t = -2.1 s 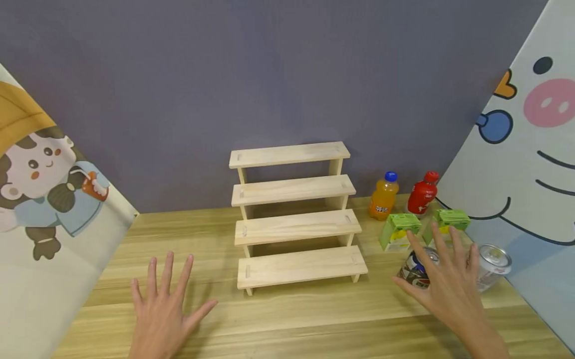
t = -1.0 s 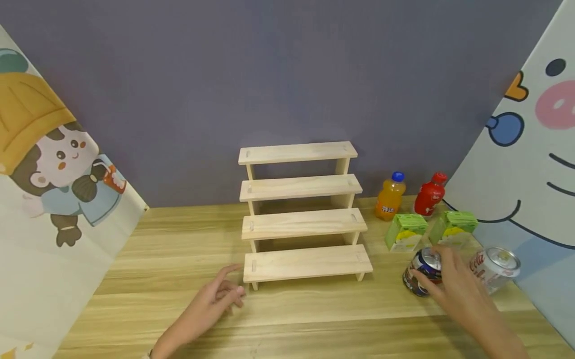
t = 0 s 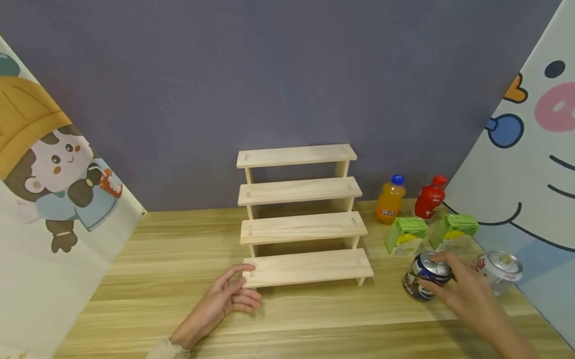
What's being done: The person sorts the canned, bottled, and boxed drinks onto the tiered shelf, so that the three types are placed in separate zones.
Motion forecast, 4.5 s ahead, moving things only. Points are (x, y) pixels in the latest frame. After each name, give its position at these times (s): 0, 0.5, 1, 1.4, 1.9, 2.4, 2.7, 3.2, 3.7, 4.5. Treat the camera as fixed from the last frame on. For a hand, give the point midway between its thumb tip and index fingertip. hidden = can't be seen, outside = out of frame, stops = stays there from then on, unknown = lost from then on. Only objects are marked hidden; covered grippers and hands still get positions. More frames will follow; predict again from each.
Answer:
blue Pepsi can: (426, 275) (416, 264) (398, 236) (382, 218) (364, 196) (350, 181) (336, 167) (304, 146) (280, 136) hidden
right hand: (431, 277) (422, 265) (404, 238) (387, 215) (369, 195) (353, 178) (338, 161) (302, 137) (275, 123) unknown

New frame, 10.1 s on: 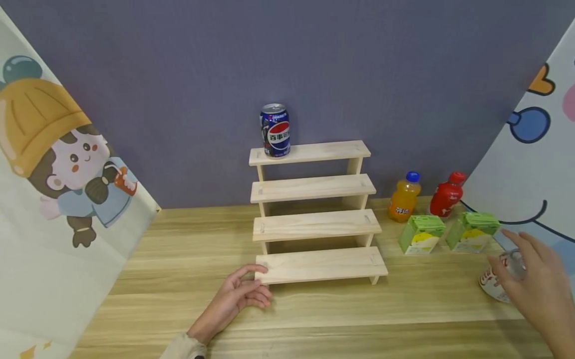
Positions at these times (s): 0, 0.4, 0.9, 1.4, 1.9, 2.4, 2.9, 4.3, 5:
silver Coca-Cola can: (503, 276) (503, 276) (500, 269) (498, 266) (498, 268) (495, 262) (479, 235) (404, 161) (366, 135)
right hand: (510, 245) (521, 250) (525, 263) (525, 269) (524, 270) (519, 263) (495, 236) (409, 159) (366, 125)

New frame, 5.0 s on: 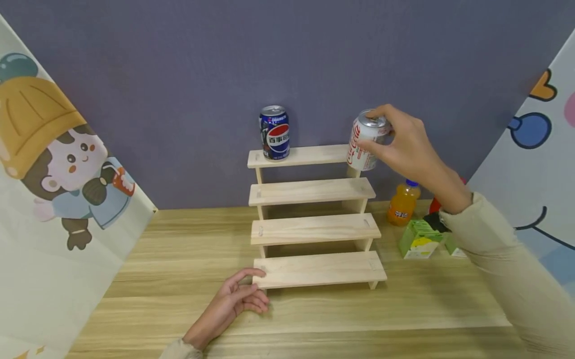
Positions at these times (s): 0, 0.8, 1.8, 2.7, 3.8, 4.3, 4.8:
silver Coca-Cola can: (367, 141) (338, 131) stops
right hand: (366, 129) (334, 114) (334, 116) (365, 127) (401, 189) (406, 214) (413, 225)

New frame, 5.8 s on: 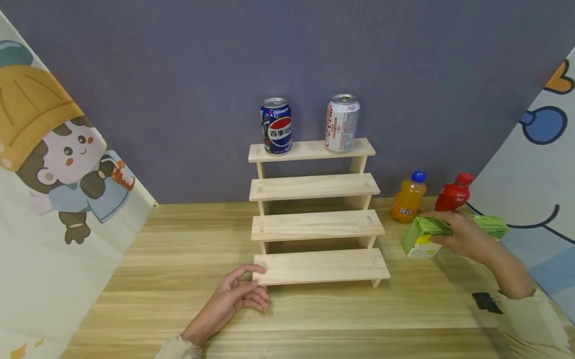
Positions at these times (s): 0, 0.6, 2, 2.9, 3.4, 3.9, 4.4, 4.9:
green and yellow juice box: (426, 237) (424, 238) (417, 225) (396, 209) (369, 197) (325, 182) (293, 167) (280, 167)
right hand: (431, 230) (429, 233) (425, 222) (403, 205) (376, 192) (328, 173) (292, 158) (276, 154)

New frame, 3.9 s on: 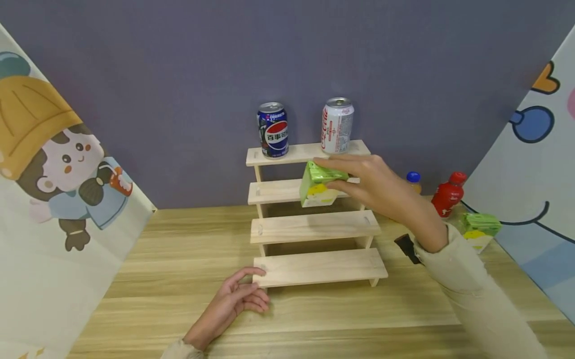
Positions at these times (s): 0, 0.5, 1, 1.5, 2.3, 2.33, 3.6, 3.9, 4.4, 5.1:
green and yellow juice box: (322, 184) (290, 170) (277, 170) stops
right hand: (325, 175) (289, 161) (273, 158) (270, 158) (287, 161) (288, 161) (340, 186) (359, 194) (394, 203) (440, 204)

